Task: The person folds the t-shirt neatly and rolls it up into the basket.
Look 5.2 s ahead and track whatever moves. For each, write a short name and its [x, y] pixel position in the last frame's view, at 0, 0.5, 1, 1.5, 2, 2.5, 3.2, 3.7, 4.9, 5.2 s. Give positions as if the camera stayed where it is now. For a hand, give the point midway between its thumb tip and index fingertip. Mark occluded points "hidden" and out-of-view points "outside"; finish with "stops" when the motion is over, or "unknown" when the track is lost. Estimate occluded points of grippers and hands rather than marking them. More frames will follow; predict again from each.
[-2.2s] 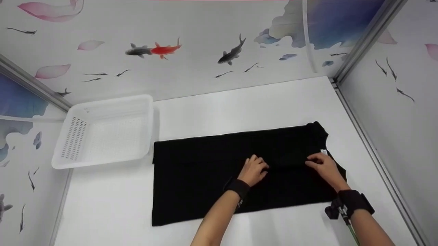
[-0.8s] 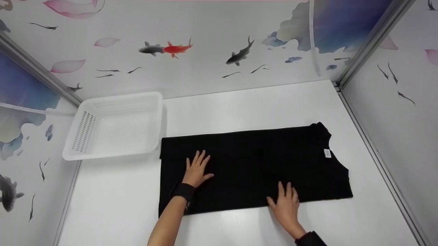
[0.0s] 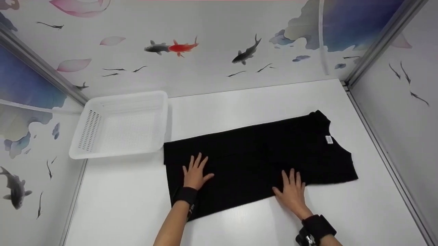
black t-shirt: [255, 163] [247, 157] [248, 161] [245, 161] [252, 163] [255, 162] [251, 165] [247, 165] [246, 170] [247, 171]
left hand: [214, 166] [216, 174] [217, 165] [215, 176] [224, 189] [236, 150] [237, 154] unknown
right hand: [281, 179] [281, 158] [280, 154] [265, 148] [264, 146] [259, 174] [261, 177] [262, 175] [281, 201] [289, 222]

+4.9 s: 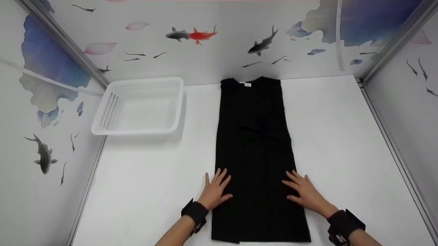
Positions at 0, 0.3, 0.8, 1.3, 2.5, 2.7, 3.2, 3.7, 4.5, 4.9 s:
black t-shirt: [255, 156] [256, 157] [255, 158] [255, 158] [254, 144] [254, 143] [254, 143] [254, 143] [255, 146] [255, 148]
left hand: [235, 185] [230, 210] [225, 236] [223, 228] [223, 181] [223, 177] [221, 177] [226, 189] [223, 201] [222, 197]
right hand: [287, 187] [295, 207] [303, 235] [304, 233] [297, 182] [296, 178] [295, 176] [294, 189] [300, 203] [304, 198]

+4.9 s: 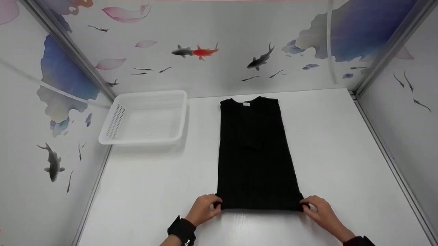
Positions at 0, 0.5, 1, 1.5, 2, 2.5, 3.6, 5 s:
black t-shirt: [255, 156] [255, 149] [255, 147] [255, 147] [254, 147] [254, 147] [255, 150] [255, 145]
left hand: [224, 203] [224, 173] [225, 167] [225, 165] [229, 187] [228, 188] [226, 190] [225, 150]
right hand: [304, 204] [297, 172] [292, 166] [292, 164] [293, 186] [294, 187] [296, 190] [291, 149]

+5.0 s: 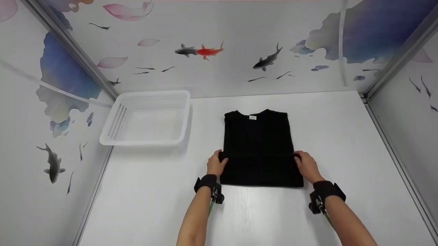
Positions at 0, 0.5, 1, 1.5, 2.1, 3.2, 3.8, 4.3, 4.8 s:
black t-shirt: [259, 149] [259, 149] [259, 149] [260, 150] [261, 165] [261, 161] [259, 161] [260, 161] [261, 173]
left hand: [228, 153] [227, 157] [231, 179] [229, 176] [226, 171] [230, 157] [233, 177] [232, 177] [231, 183]
right hand: [297, 155] [296, 157] [297, 181] [298, 180] [302, 177] [295, 157] [295, 175] [296, 179] [300, 185]

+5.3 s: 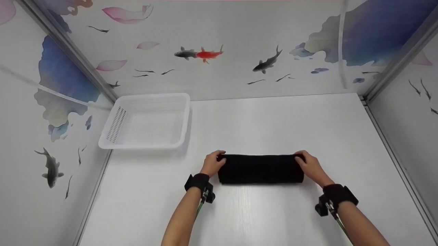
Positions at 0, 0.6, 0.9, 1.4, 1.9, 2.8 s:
black t-shirt: [261, 169] [261, 165] [260, 165] [259, 166] [260, 165] [224, 139]
left hand: [229, 156] [229, 151] [229, 157] [235, 167] [230, 160] [195, 132]
right hand: [297, 156] [295, 149] [297, 156] [289, 167] [295, 162] [262, 139]

